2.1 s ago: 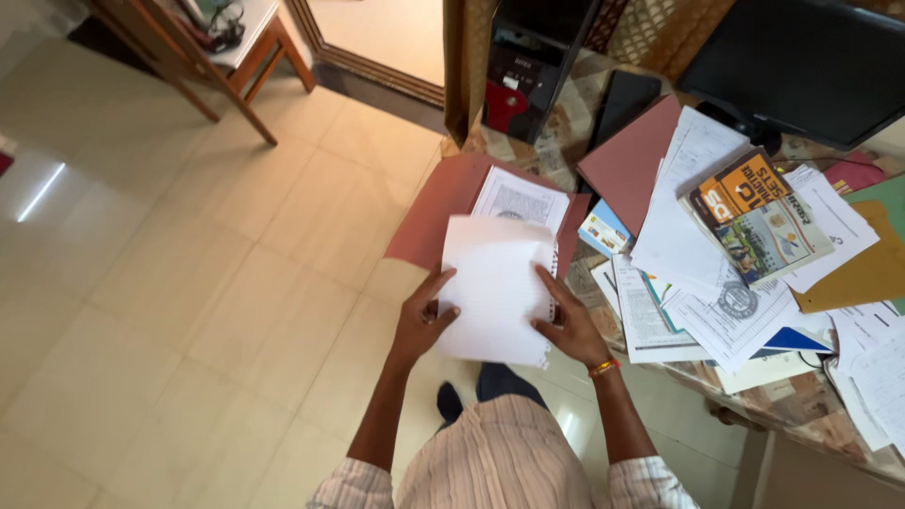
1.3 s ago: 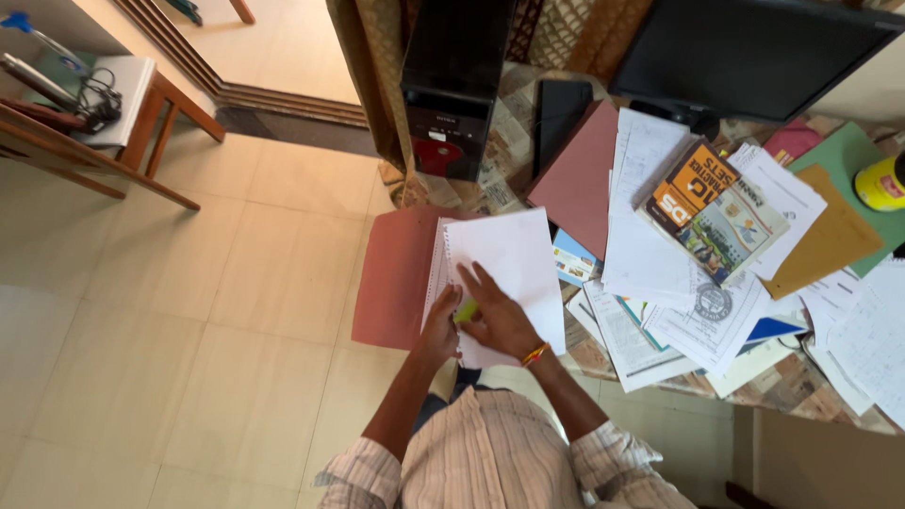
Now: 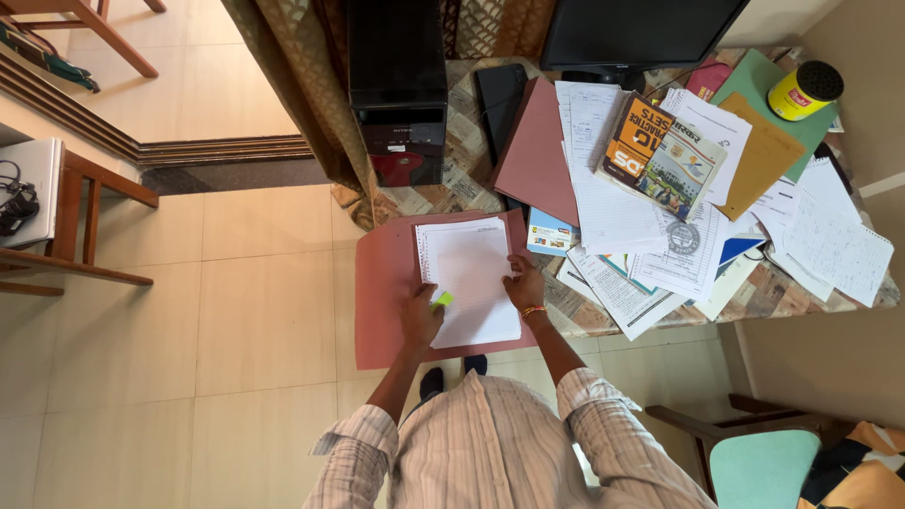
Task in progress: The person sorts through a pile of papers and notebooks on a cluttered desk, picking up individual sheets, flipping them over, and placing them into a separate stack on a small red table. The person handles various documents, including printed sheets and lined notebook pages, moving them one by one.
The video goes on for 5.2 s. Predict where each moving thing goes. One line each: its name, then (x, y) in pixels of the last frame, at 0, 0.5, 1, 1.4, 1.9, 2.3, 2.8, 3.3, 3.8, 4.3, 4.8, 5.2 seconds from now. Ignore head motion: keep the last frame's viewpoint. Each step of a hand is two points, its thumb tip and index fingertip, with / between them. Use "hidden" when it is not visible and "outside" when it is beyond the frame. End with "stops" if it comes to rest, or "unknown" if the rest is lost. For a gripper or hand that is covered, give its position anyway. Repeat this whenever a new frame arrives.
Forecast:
left hand: (441, 307)/(435, 284) (437, 308)/(430, 283) (438, 307)/(425, 278) (440, 307)/(425, 277) (439, 304)/(424, 279) (439, 310)/(451, 290) (541, 350)/(560, 326) (740, 415)/(751, 389) (867, 400)/(868, 383) outside outside outside
right hand: (504, 277)/(509, 256) (497, 281)/(498, 255) (500, 286)/(502, 259) (496, 287)/(499, 263) (516, 287)/(518, 275) (586, 323)/(572, 306) (713, 400)/(688, 370) outside outside outside outside outside

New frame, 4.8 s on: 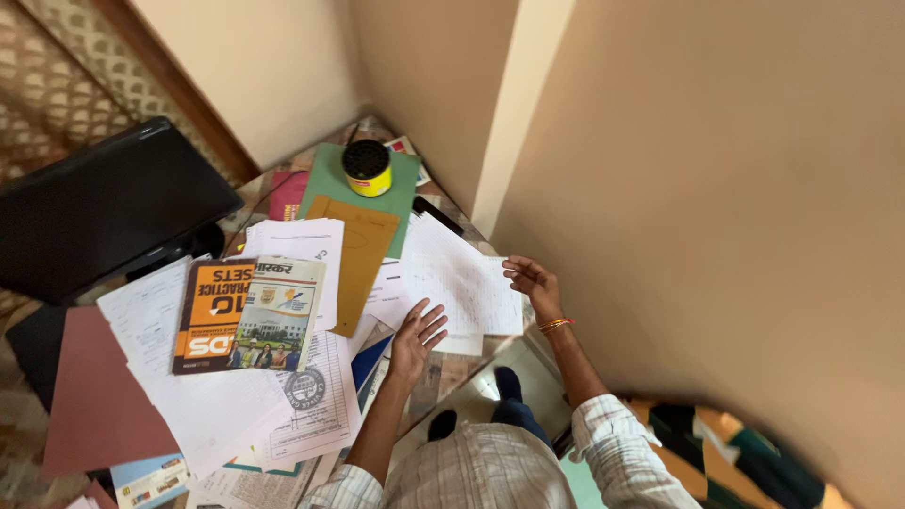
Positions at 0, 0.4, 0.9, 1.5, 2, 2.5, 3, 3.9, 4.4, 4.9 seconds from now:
handwritten notebook page: (478, 294) (475, 284) (464, 295) (445, 270) (437, 283) (415, 296) (429, 325) (322, 484) outside outside
left hand: (416, 315)/(427, 299) (433, 292)/(435, 282) (441, 302)/(439, 293) (449, 280)/(442, 270) (440, 281)/(433, 273) (463, 329)/(433, 317) (479, 366)/(486, 359) outside outside outside
right hand: (517, 275)/(513, 260) (500, 255)/(498, 231) (504, 257)/(504, 252) (488, 238)/(486, 234) (487, 318)/(486, 309) (495, 262)/(476, 296) (498, 239)/(465, 278) (347, 493)/(333, 491) outside outside

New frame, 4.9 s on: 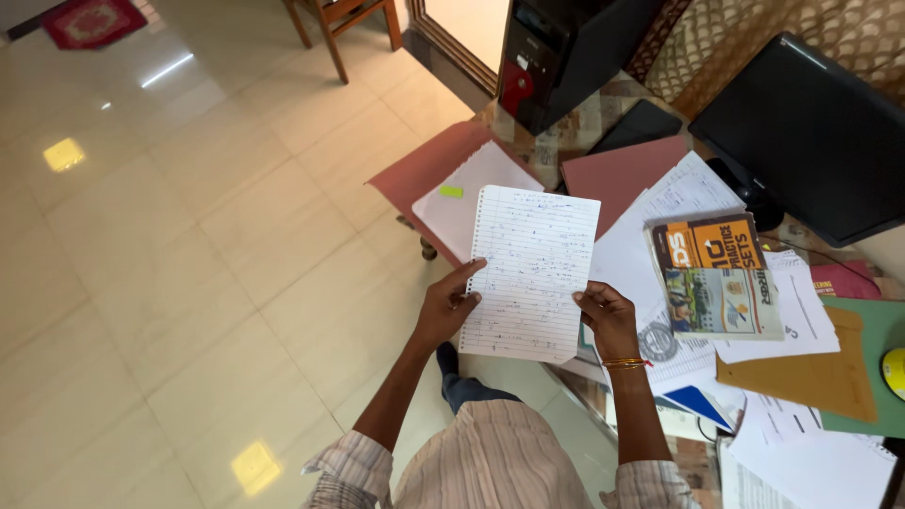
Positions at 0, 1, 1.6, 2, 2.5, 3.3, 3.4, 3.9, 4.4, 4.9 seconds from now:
handwritten notebook page: (527, 273) (500, 199) (488, 206) (487, 212) (487, 214) (487, 212) (487, 213) (487, 212) (484, 209) (478, 199)
left hand: (478, 296)/(483, 261) (449, 158)/(456, 139) (447, 159)/(455, 152) (445, 163)/(454, 155) (444, 160)/(456, 153) (440, 162)/(452, 154) (437, 168)/(452, 160) (432, 173)/(454, 155) (426, 176)/(448, 158) (433, 172)/(450, 159)
right hand: (577, 296)/(577, 287) (525, 197)/(528, 195) (502, 190)/(506, 190) (497, 191)/(500, 192) (497, 195)/(501, 196) (498, 196)/(502, 196) (498, 195)/(502, 195) (496, 203)/(499, 200) (496, 207)/(499, 204) (506, 225)/(510, 223)

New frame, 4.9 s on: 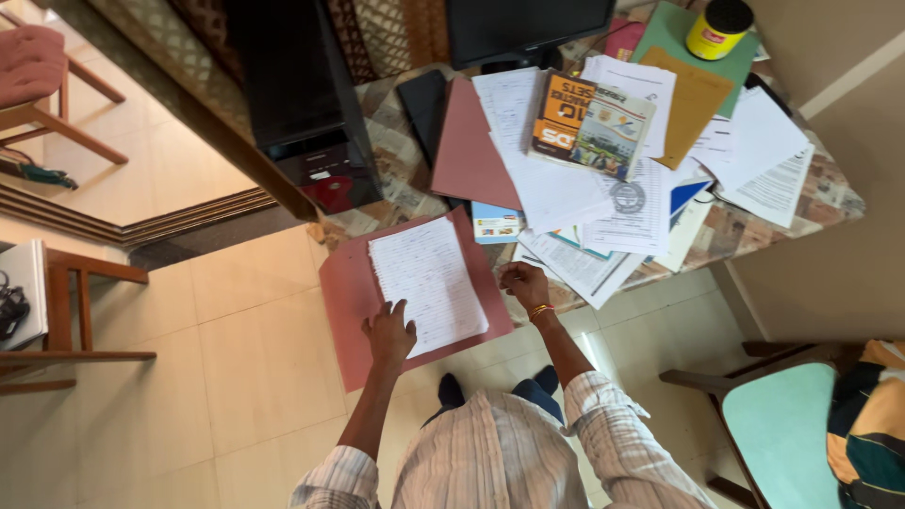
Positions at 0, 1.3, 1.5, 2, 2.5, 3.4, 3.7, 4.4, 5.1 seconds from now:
blank lined notebook page: (756, 137) (756, 137) (756, 137) (756, 137) (766, 139) (747, 173) (745, 191) (727, 210) (751, 204)
blank white sheets: hidden hidden hidden hidden hidden (772, 159) (741, 215) (725, 234) (742, 198)
left hand: (410, 324)/(403, 300) (847, 192)/(851, 187) (853, 170)/(855, 168) (860, 142)/(851, 146) (849, 147)/(831, 149) (853, 161)/(830, 166) (841, 184)/(816, 184) (809, 210)/(795, 215) (879, 180)/(872, 183)
right hand: (503, 276)/(501, 270) outside outside outside (889, 102)/(887, 84) (895, 148)/(884, 150) (892, 184)/(874, 190) (873, 167)/(866, 169) outside

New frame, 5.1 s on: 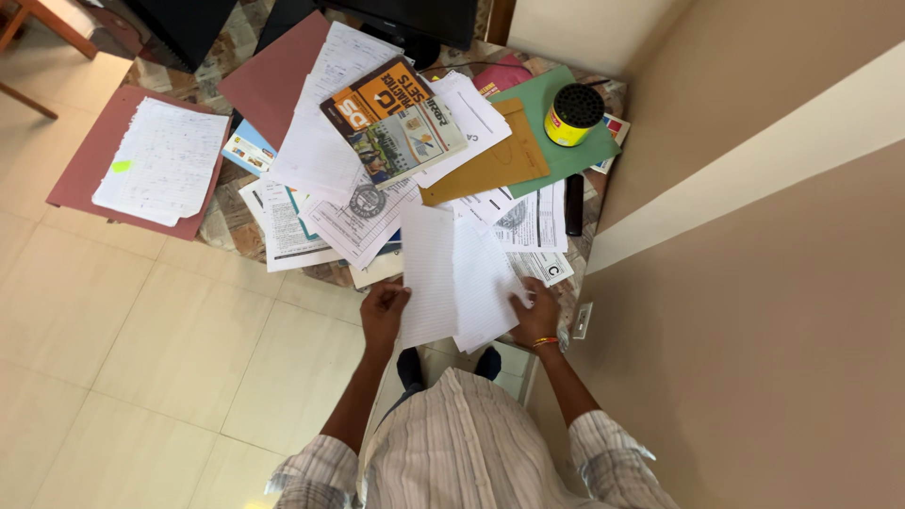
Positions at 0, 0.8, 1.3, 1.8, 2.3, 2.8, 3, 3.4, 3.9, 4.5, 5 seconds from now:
blank lined notebook page: (430, 276) (395, 284) (303, 280) (203, 252) (111, 181) (60, 108) (90, 110) (131, 126) (124, 128) (116, 126) (105, 117)
blank white sheets: (485, 283) (456, 258) stops
left hand: (407, 291)/(403, 290) (327, 326)/(306, 301) (212, 330)/(213, 317) (93, 341)/(97, 323) outside/(1, 254) outside outside (31, 134)/(34, 137) (30, 127)/(32, 126) (33, 144)/(29, 134) (30, 140)/(29, 124)
right hand: (510, 297)/(524, 279) (415, 310)/(407, 300) (293, 281)/(298, 285) (159, 257)/(171, 259) (57, 170)/(72, 176) (14, 91)/(31, 100) (57, 101)/(73, 109) (112, 114)/(126, 117) (110, 114)/(124, 115) (112, 120)/(129, 98) (92, 115)/(104, 109)

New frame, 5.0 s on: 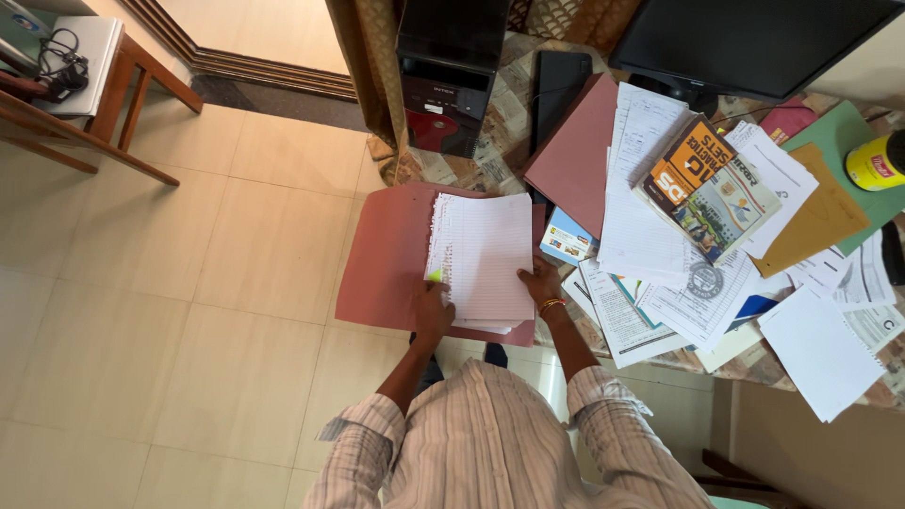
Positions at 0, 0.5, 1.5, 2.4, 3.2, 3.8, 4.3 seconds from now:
left hand: (449, 303)/(447, 287) (445, 288)/(436, 276) (435, 281)/(430, 279) (427, 286)/(424, 279) (422, 278)/(419, 274) (445, 268)/(475, 253) (652, 385)/(680, 367)
right hand: (516, 269)/(518, 258) (522, 278)/(526, 266) (506, 291)/(510, 282) (502, 282)/(508, 273) (527, 278)/(527, 274) (661, 312)/(633, 288) outside/(876, 454)

